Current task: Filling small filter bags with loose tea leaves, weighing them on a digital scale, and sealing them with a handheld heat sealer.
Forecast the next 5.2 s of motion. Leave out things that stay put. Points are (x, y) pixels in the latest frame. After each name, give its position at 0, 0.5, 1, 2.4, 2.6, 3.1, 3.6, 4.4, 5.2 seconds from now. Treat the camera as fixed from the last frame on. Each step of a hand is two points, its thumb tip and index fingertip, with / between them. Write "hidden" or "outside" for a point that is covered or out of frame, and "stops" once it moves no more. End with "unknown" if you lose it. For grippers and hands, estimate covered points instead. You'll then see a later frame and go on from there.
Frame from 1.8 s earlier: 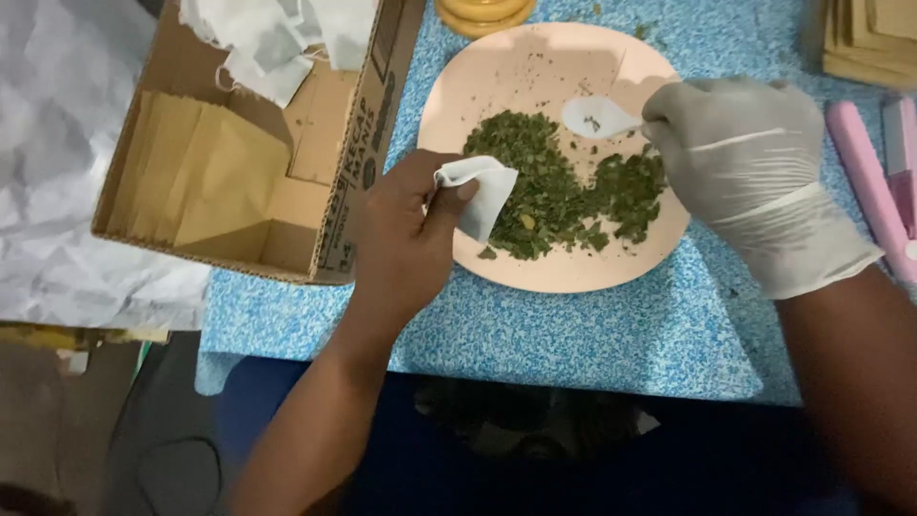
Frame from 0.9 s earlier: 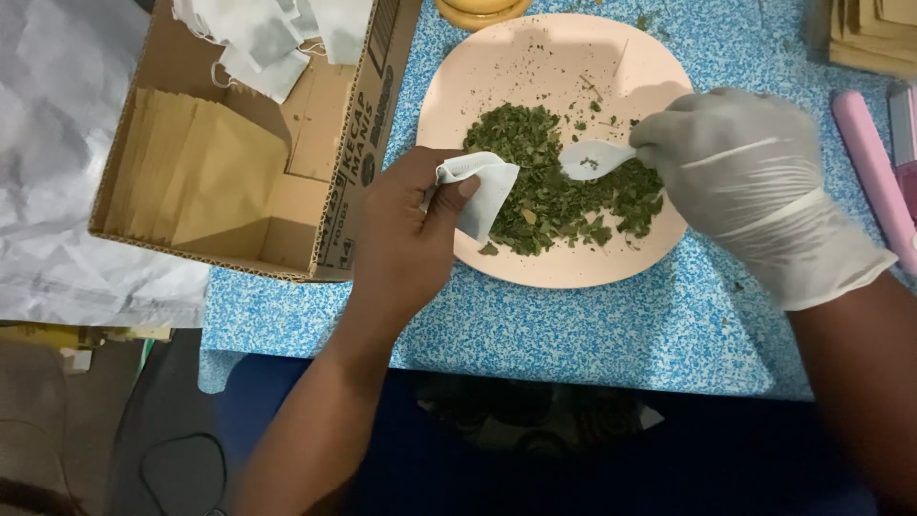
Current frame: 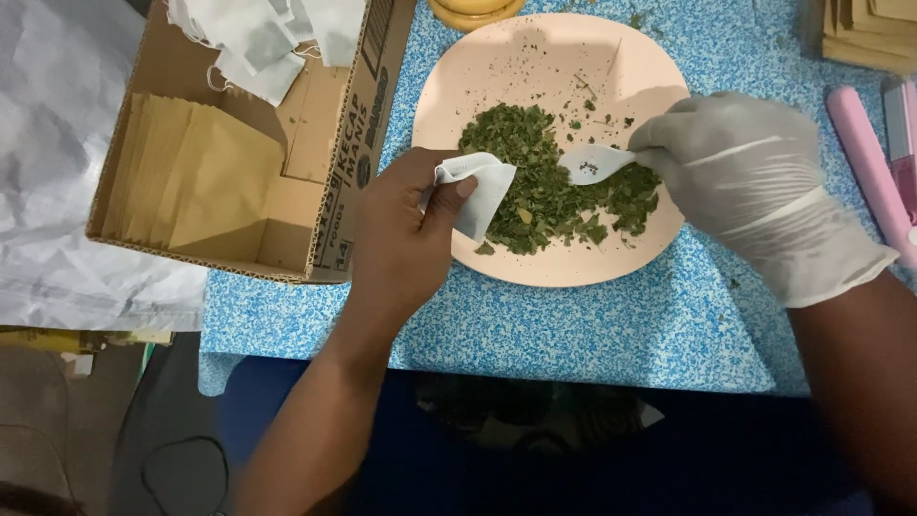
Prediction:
white filter tea bag: (480, 191) (482, 192) (481, 192) (507, 198) (515, 209) (536, 240) (538, 246) (540, 258) (526, 259)
white plastic spoon: (610, 161) (616, 157) (636, 106) (635, 130) (629, 139) (608, 169) (610, 181) (596, 205) (608, 173)
left hand: (465, 176)/(473, 154) (466, 177)/(475, 156) (464, 179)/(469, 156) (490, 183)/(492, 189) (503, 194)/(491, 210) (528, 218)/(495, 242) (531, 220)/(505, 251) (538, 213)/(563, 198) (529, 225)/(526, 137)
right hand: (636, 133)/(632, 142) (655, 140)/(649, 143) (667, 101)/(680, 102) (671, 123)/(665, 118) (672, 131)/(667, 117) (655, 146)/(648, 143) (658, 168)/(653, 154) (690, 163)/(658, 191) (642, 165)/(637, 150)

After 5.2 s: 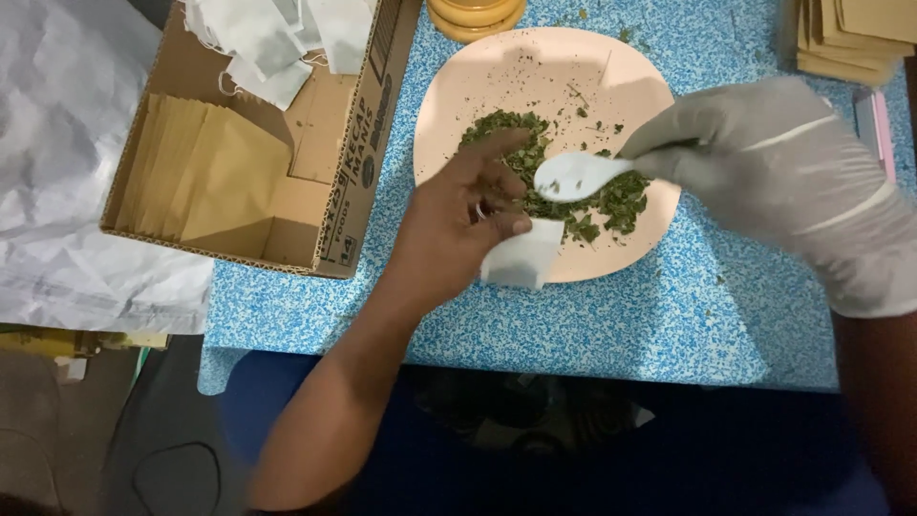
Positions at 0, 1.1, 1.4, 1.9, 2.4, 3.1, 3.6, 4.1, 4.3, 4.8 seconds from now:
white filter tea bag: (521, 252) (513, 171) (502, 180) (498, 157) (496, 154) (493, 154) (497, 158) (506, 165) (504, 170) (476, 162)
white plastic spoon: (598, 172) (608, 125) (609, 124) (612, 145) (594, 155) (587, 149) (606, 144) (609, 147) (608, 149) (617, 143)
left hand: (525, 220)/(521, 138) (507, 157)/(515, 125) (481, 158)/(506, 134) (481, 156)/(504, 126) (490, 158)/(505, 125) (493, 155)/(503, 123) (496, 157)/(505, 127) (489, 158)/(514, 137) (493, 163)/(513, 135) (483, 170)/(460, 108)
right hand: (629, 164)/(624, 151) (647, 121)/(643, 124) (644, 116)/(645, 115) (654, 130)/(649, 148) (623, 135)/(617, 141) (618, 129)/(611, 139) (639, 134)/(636, 134) (641, 142)/(633, 137) (636, 147)/(629, 139) (649, 141)/(639, 138)

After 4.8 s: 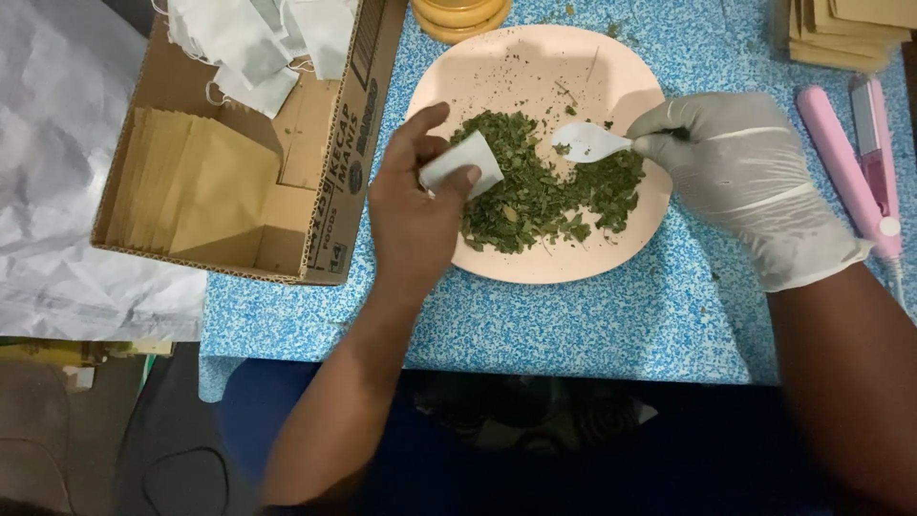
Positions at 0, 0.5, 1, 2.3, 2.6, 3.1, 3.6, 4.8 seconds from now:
white filter tea bag: (463, 165) (494, 185) (527, 199) (527, 187) (520, 181) (509, 169) (501, 163) (549, 157)
white plastic spoon: (606, 142) (611, 120) (594, 144) (564, 156) (557, 142) (585, 118) hidden (706, 173)
left hand: (470, 173)/(444, 111) (496, 174)/(477, 115) (516, 197)/(522, 120) (506, 183)/(518, 130) (495, 181)/(503, 128) (489, 169)/(479, 118) (482, 149)/(465, 108) (564, 160)/(548, 131)
right hand: (638, 138)/(628, 136) (651, 110)/(650, 103) (635, 128)/(637, 123) (711, 153)/(657, 186) (695, 120)/(642, 170) (619, 106)/(607, 110) (575, 133)/(564, 119) (830, 166)/(805, 124)

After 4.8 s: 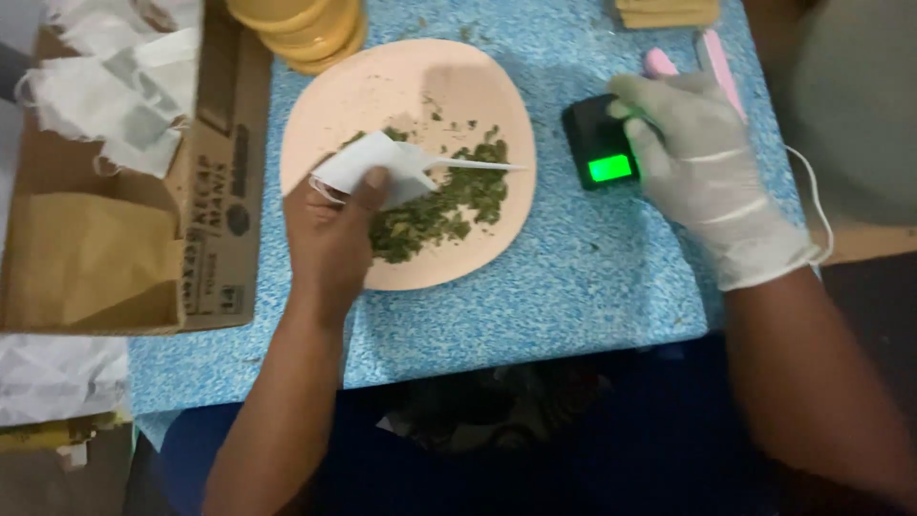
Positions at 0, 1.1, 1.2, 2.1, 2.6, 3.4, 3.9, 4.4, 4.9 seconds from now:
white filter tea bag: (372, 169) (474, 119) (472, 120) (474, 121) (475, 123) (506, 134) (515, 121) (558, 108) (618, 89)
left hand: (380, 170)/(371, 144) (481, 117)/(475, 118) (479, 118)/(474, 116) (482, 122)/(478, 112) (482, 124)/(479, 117) (513, 138)/(510, 132) (523, 125)/(514, 127) (572, 109)/(561, 105) (633, 91)/(615, 80)
right hand: (642, 120)/(611, 86) (640, 123)/(598, 96) (639, 123)/(598, 93) (604, 179)/(640, 76) (573, 183)/(632, 86) (635, 147)/(657, 50) (653, 154)/(643, 101) (669, 133)/(668, 69) (657, 126)/(674, 56)

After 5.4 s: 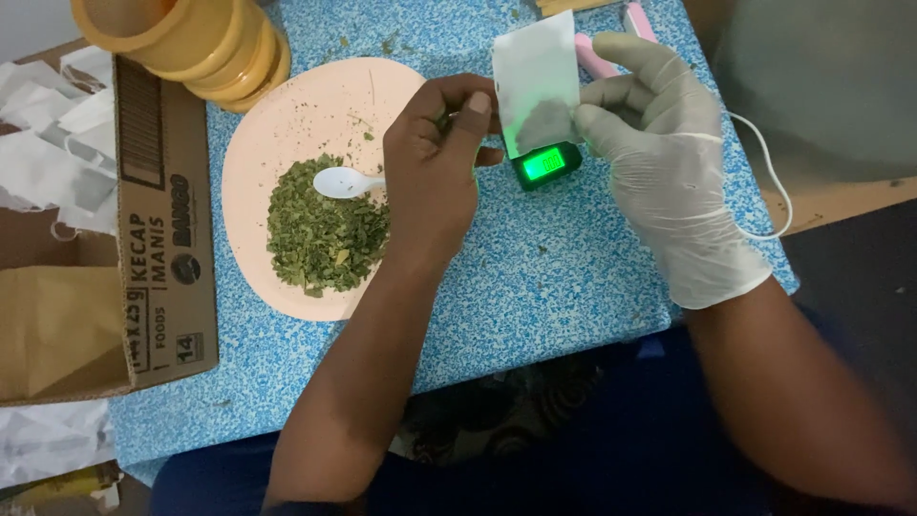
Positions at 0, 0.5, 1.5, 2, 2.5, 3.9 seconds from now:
white filter tea bag: (537, 83) (528, 90) (531, 94) (536, 102) stops
left hand: (480, 104)/(491, 84) (509, 107)/(468, 42) (490, 55)/(490, 45) (495, 66)/(485, 55) (416, 85)/(410, 57) (374, 127)/(369, 109)
right hand: (581, 117)/(596, 48) (572, 122)/(580, 46) (569, 115)/(586, 46) (582, 107)/(580, 47) (621, 74)/(622, 43) (622, 82)/(629, 41)

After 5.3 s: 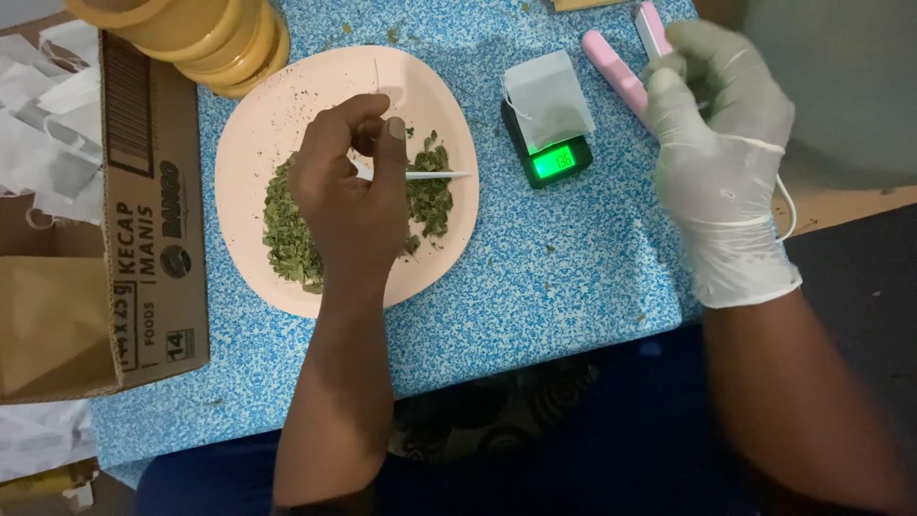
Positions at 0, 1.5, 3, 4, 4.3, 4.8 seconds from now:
white filter tea bag: (549, 100) (502, 115) (381, 62) (407, 105) (419, 109) (423, 109)
left hand: (390, 122)/(383, 101) (382, 133)/(371, 93) (376, 63)/(379, 66) (399, 104)/(398, 99) (410, 108)/(413, 102) (414, 108)/(414, 102)
right hand: (669, 72)/(667, 31) (526, 60)/(499, 13) (565, 113)/(530, 85) (608, 118)/(570, 42) (600, 144)/(576, 96) (601, 154)/(574, 100)

